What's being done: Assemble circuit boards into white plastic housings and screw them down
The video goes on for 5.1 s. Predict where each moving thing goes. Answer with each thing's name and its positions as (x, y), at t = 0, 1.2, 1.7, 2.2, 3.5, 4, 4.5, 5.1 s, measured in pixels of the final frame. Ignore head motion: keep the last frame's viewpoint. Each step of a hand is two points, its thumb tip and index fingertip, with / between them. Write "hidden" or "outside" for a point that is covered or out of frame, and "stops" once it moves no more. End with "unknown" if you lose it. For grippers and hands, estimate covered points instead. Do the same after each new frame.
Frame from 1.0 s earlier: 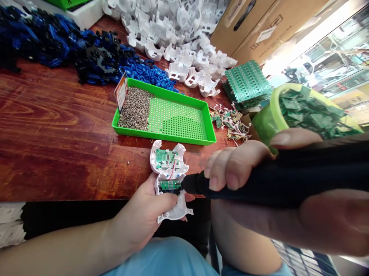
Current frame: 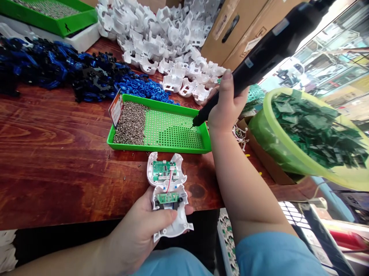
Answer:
black electric screwdriver: (265, 57) hidden hidden (288, 109) (287, 77) hidden hidden (265, 104)
left hand: (183, 208)/(182, 188) (186, 211)/(183, 183) (186, 211)/(186, 193) (180, 207)/(181, 188) (182, 211)/(184, 189) (185, 211)/(184, 188) (185, 215)/(183, 190) (184, 217)/(184, 191)

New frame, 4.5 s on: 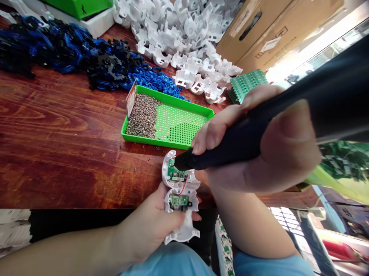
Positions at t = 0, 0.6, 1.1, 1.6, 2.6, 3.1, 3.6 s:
black electric screwdriver: hidden (310, 109) (295, 61) (293, 61) (308, 189) (308, 191) (318, 119)
left hand: (195, 211)/(192, 187) (195, 213)/(193, 189) (186, 217)/(192, 189) (186, 215)/(194, 187) (193, 221)/(197, 191) (195, 217)/(196, 181) (188, 217)/(193, 189)

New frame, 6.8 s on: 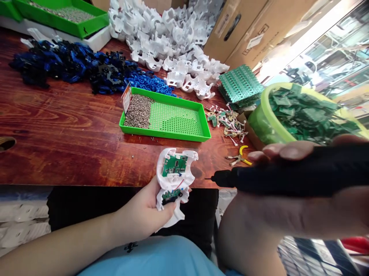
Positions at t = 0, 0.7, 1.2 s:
black electric screwdriver: (306, 172) outside outside
white plastic housing with two wired circuit boards: (174, 186) (198, 221) (196, 220)
left hand: (184, 200)/(184, 182) (204, 233)/(201, 190) (201, 238)/(204, 195)
right hand: outside/(337, 130) (226, 224)/(211, 216) (221, 242)/(207, 231)

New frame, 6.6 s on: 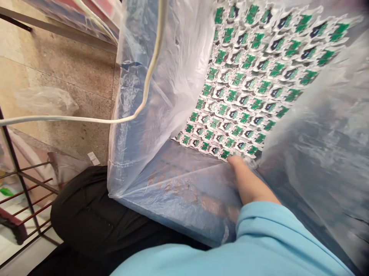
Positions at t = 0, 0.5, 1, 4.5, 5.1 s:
right hand: (226, 153)/(229, 152) (216, 141)/(218, 141) unknown

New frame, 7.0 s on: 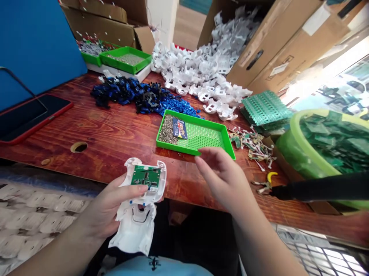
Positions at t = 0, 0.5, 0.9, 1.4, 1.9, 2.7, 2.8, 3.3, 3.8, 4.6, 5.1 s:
white plastic housing: (141, 203) (125, 183) (127, 182) (147, 198) (196, 216) (200, 200) (199, 203) (204, 219) (206, 225) (197, 212) (197, 199)
green circuit board: (146, 177) (127, 162) (130, 163) (149, 173) (192, 192) (191, 181) (191, 182) (200, 194) (203, 200) (195, 194) (197, 180)
round blue plastic button: hidden hidden hidden (192, 171) (212, 223) (220, 225) (215, 228) (210, 251) (209, 262) (200, 226) (196, 207)
left hand: (151, 186)/(154, 176) (132, 170)/(134, 165) (120, 174)/(130, 161) (136, 195)/(153, 180) (193, 221)/(194, 189) (197, 201)/(192, 173) (194, 198)/(192, 176) (198, 211)/(205, 190) (205, 218)/(209, 197) (211, 243)/(205, 197) (199, 200)/(202, 186)
right hand: (196, 158)/(196, 152) (166, 105)/(170, 105) (165, 99)/(169, 104) (196, 182)/(196, 177) (207, 228)/(214, 219) (225, 221)/(220, 207) (238, 223)/(232, 215) (216, 246)/(213, 248) (216, 258)/(215, 261) (205, 222)/(200, 221) (290, 200)/(293, 195)

